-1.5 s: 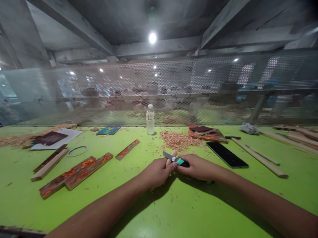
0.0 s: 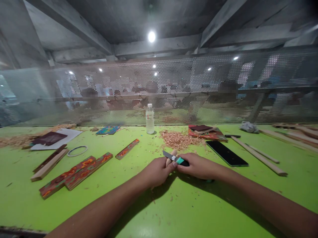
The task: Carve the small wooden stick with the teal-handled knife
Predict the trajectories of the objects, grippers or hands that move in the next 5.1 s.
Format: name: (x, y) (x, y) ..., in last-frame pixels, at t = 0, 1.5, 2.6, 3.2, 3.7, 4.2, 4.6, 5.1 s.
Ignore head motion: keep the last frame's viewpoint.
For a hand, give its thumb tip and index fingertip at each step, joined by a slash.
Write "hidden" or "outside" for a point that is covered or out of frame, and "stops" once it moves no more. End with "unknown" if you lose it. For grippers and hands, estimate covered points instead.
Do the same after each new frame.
right hand: (177, 167)/(176, 169) (176, 167)/(178, 170) (177, 166)/(182, 170) (177, 167)/(183, 170) (176, 166)/(184, 170) (177, 167)/(182, 171) (177, 167)/(180, 170) (177, 167)/(177, 169)

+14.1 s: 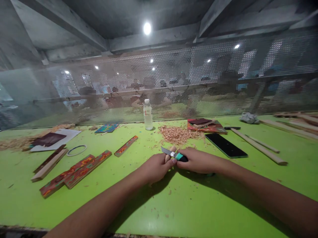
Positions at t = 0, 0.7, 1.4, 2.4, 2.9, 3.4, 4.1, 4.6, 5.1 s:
left hand: (178, 160)/(177, 165) (176, 161)/(176, 166) (176, 161)/(176, 165) (176, 155)/(172, 167) (175, 156)/(170, 167) (175, 156)/(171, 166) (175, 156)/(171, 168) (176, 157)/(176, 167) (178, 159)/(177, 166)

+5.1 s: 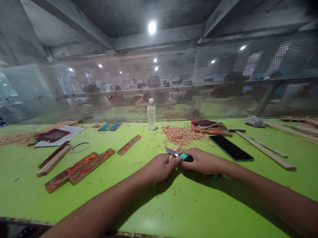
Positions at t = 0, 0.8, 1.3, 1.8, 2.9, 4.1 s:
right hand: (180, 166)/(185, 166) (181, 166)/(184, 167) (181, 167)/(184, 168) (182, 167)/(182, 168) (181, 169)/(186, 170) (181, 158)/(188, 162)

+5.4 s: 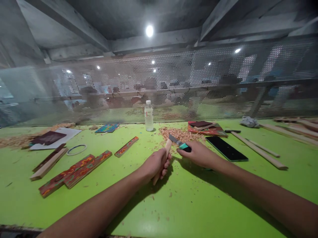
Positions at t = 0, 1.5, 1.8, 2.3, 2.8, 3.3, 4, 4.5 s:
teal and black handled knife: (183, 146) (191, 141) (193, 140) (190, 142) (184, 150) (182, 148) stops
small pale wooden stick: (164, 157) (161, 148) (171, 161) (168, 165) (166, 157) (164, 155) stops
left hand: (173, 153)/(174, 155) (175, 148)/(171, 144) (171, 146)/(177, 153) (179, 155)/(178, 160) (179, 151)/(173, 160) (175, 147)/(167, 160) (177, 150)/(166, 162) (175, 148)/(164, 161)
right hand: (178, 151)/(186, 155) (178, 139)/(184, 144) (180, 138)/(186, 144) (177, 141)/(184, 149) (183, 154)/(187, 156) (183, 150)/(185, 151) (182, 152)/(187, 154) (184, 151)/(185, 152)

